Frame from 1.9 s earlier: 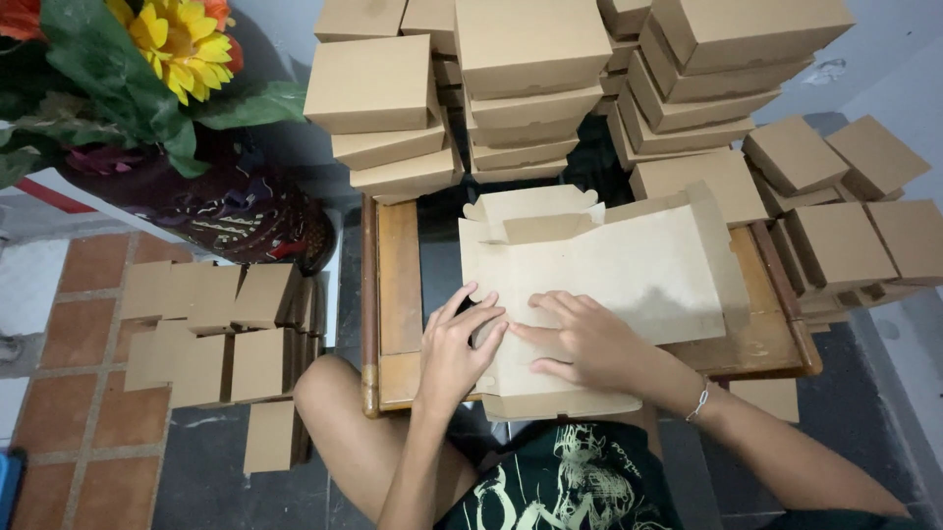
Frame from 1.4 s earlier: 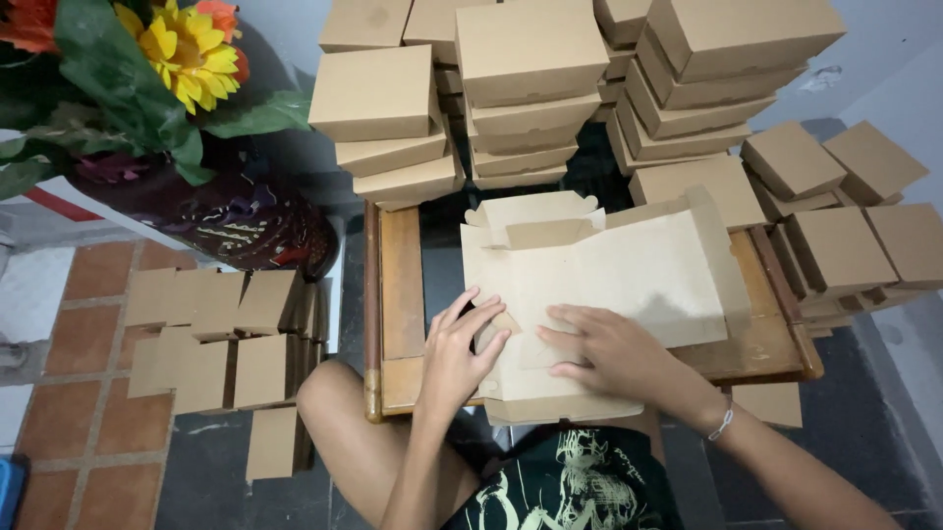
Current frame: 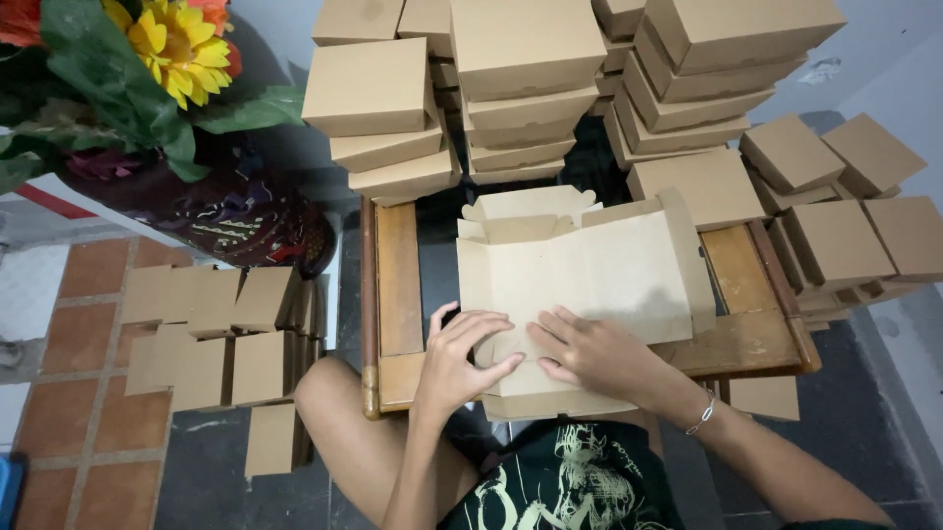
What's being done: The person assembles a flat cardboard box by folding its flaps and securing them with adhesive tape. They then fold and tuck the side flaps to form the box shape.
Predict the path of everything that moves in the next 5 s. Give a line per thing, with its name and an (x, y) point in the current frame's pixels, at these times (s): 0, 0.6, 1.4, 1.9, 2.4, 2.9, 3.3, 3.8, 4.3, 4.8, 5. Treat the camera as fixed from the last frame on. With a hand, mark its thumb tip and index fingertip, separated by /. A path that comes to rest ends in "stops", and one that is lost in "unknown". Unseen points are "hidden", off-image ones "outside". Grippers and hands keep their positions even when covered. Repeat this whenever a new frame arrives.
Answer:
left hand: (520, 356)/(513, 331) (519, 359)/(515, 333) (504, 318)/(506, 305) (496, 319)/(500, 311) (494, 320)/(500, 315) (489, 316)/(501, 313) (489, 316)/(500, 310) (494, 319)/(499, 314) (499, 323)/(496, 297) (488, 318)/(494, 315) (485, 318)/(490, 316)
right hand: (537, 365)/(533, 334) (542, 358)/(535, 337) (555, 309)/(554, 312) (559, 312)/(575, 307) (547, 318)/(574, 307) (515, 320)/(545, 304) (497, 321)/(522, 306) (527, 326)/(553, 301) (562, 326)/(584, 304) (571, 364)/(579, 326) (565, 361)/(572, 330)

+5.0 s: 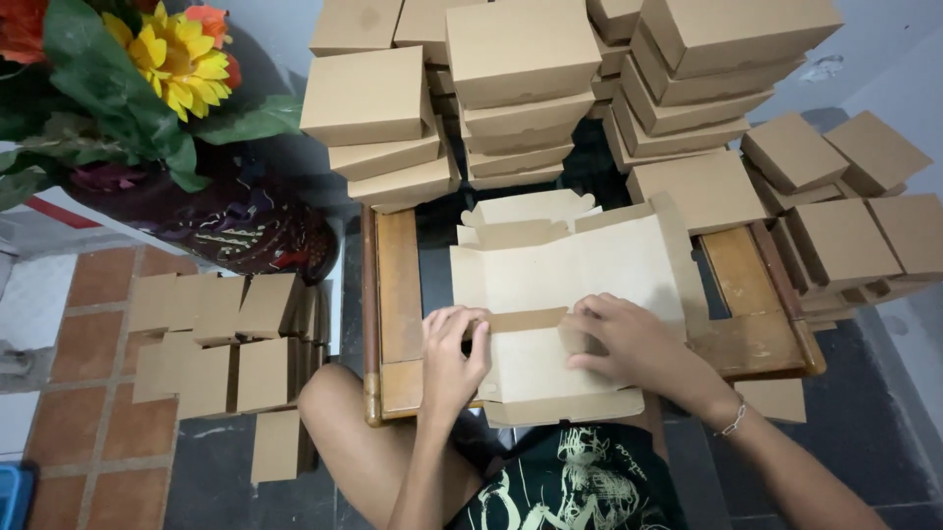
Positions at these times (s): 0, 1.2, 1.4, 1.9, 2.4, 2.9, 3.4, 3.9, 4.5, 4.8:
brown cardboard box blank: (572, 274) (539, 277) (540, 277) stops
left hand: (485, 324)/(490, 322) (508, 332)/(500, 317) (518, 340)/(505, 339) (520, 347)/(505, 315) (494, 335)/(481, 311) (498, 335)/(486, 315) (534, 334)/(532, 332) (547, 330)/(546, 323) (541, 329)/(541, 329) (536, 331)/(536, 332)
right hand: (565, 366)/(573, 335) (539, 324)/(537, 325) (546, 325)/(546, 318) (563, 330)/(568, 313) (547, 330)/(564, 306) (535, 321)/(545, 296) (555, 344)/(559, 314) (564, 348)/(557, 327) (566, 345)/(561, 330) (566, 349)/(564, 333)

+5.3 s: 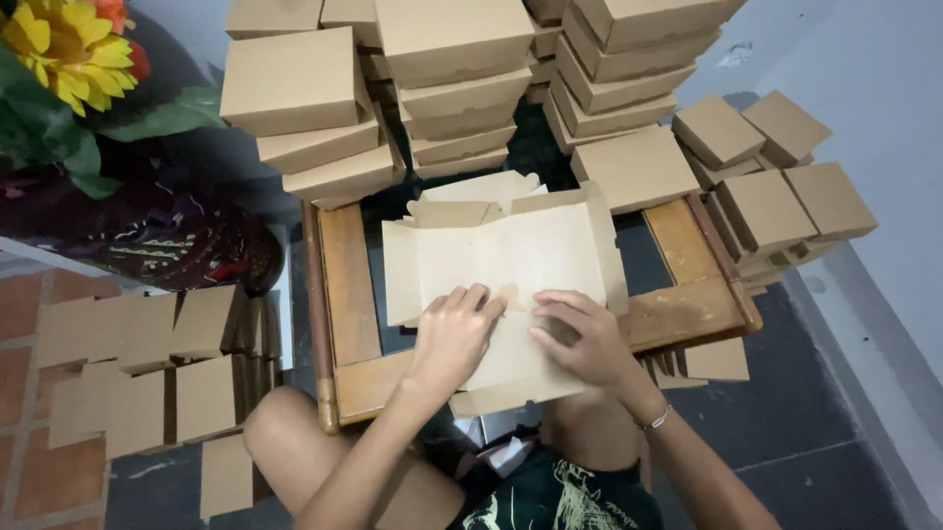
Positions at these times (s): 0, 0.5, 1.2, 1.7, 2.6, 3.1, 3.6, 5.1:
brown cardboard box blank: (502, 259) (482, 254) (464, 241) (466, 236) (458, 243) stops
left hand: (494, 312)/(500, 311) (475, 311)/(481, 308) (487, 315)/(476, 281) (499, 315)/(494, 274) (494, 278)/(488, 287) (491, 279)/(483, 286) (492, 281)/(480, 279) (499, 276)/(476, 269)
right hand: (532, 329)/(532, 313) (542, 327)/(549, 320) (525, 308)/(525, 288) (533, 309)/(526, 282) (542, 265)/(536, 261) (540, 280)/(542, 265) (543, 294)/(547, 273) (540, 292)/(562, 260)

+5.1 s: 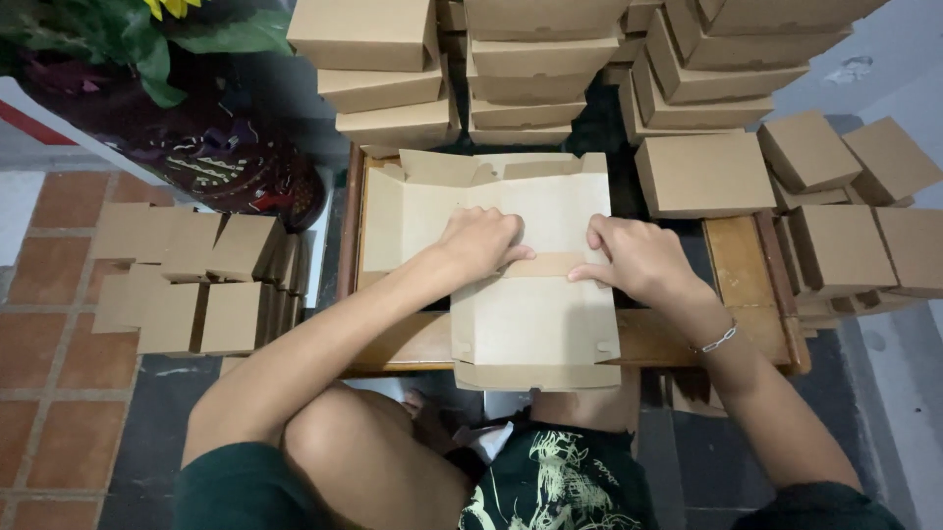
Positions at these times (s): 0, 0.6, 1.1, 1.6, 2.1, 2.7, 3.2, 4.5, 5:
brown cardboard box blank: (489, 209) (485, 214) (456, 224) (453, 224) (453, 223) (446, 223) (446, 220) (464, 229) (471, 272)
left hand: (530, 252)/(509, 241) (558, 270)/(546, 272) (516, 275)/(513, 275) (541, 295)/(540, 278) (534, 296)/(549, 274) (524, 292)/(534, 261) (526, 291)/(522, 268) (413, 285)/(415, 274) (473, 292)/(442, 298)
right hand: (570, 277)/(600, 249) (591, 302)/(594, 282) (550, 307)/(551, 291) (555, 274)/(556, 278) (563, 275)/(571, 270) (542, 283)/(567, 265) (540, 282)/(565, 260) (576, 250)/(592, 256) (580, 227)/(582, 208)

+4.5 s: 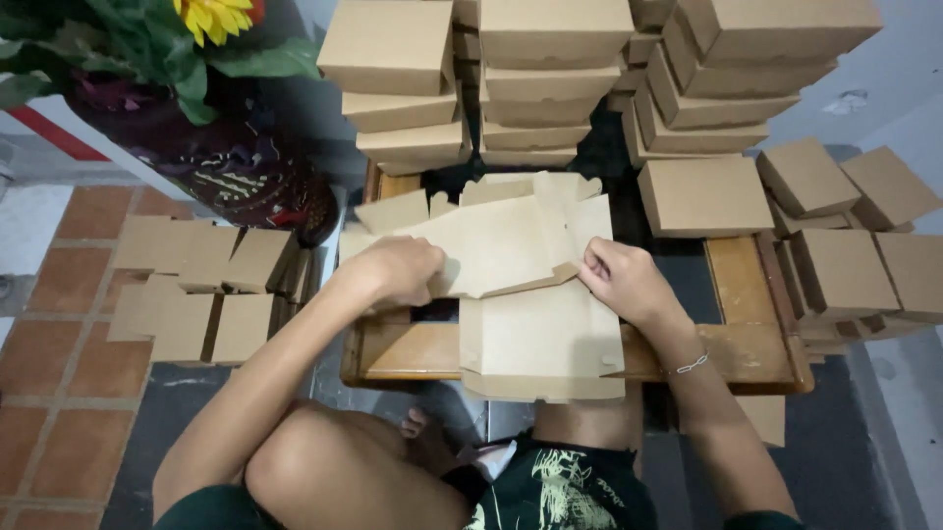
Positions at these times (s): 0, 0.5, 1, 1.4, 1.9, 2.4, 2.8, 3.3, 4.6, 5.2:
brown cardboard box blank: (474, 244) (482, 280) (477, 219) (455, 191) (481, 183) (472, 200) (473, 191) stops
left hand: (424, 297)/(426, 287) (483, 299)/(454, 304) (521, 230)/(522, 200) (491, 176)/(471, 177) (531, 198)/(543, 198) (536, 206)/(532, 198) (529, 202)/(536, 200) (523, 193)/(527, 198) (534, 184)/(521, 205) (533, 187)/(522, 206)
right hand: (582, 267)/(597, 273) (586, 244)/(588, 226) (493, 211)/(483, 181) (588, 230)/(555, 177) (557, 218)/(560, 167) (555, 191)/(544, 175) (542, 200)/(545, 174) (540, 200)/(542, 170) (539, 199)/(561, 183) (549, 191)/(571, 186)

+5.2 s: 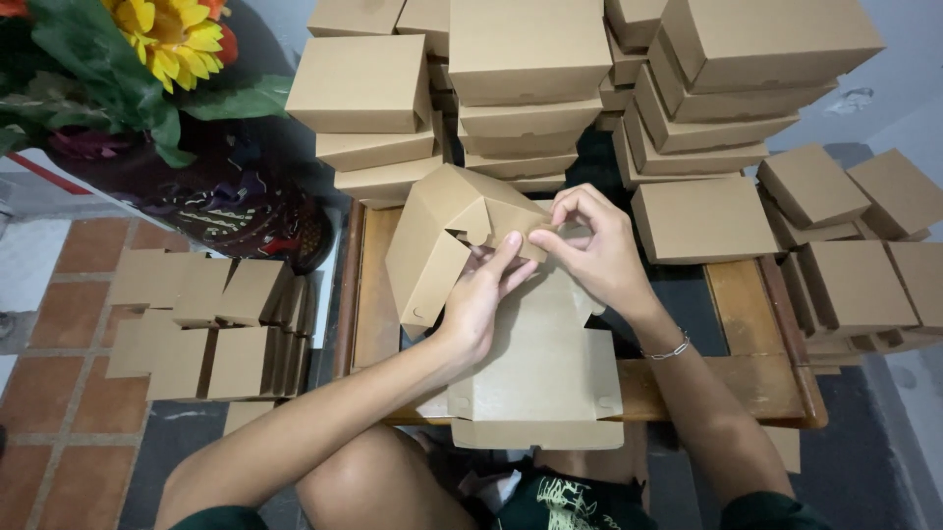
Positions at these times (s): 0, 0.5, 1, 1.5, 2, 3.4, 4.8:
brown cardboard box blank: (457, 230) (444, 228) (440, 235) (457, 235) (448, 248) (460, 234) (532, 297)
left hand: (516, 229)/(507, 244) (490, 217)/(498, 231) (489, 225)/(501, 237) (503, 228)/(513, 230) (505, 229)/(508, 235) (536, 244)/(512, 258) (517, 231)/(523, 254)
right hand: (533, 232)/(556, 226) (515, 247)/(527, 203) (507, 270)/(514, 227) (542, 239)/(533, 198) (531, 237)/(523, 214) (541, 222)/(527, 220) (537, 223)/(537, 211)

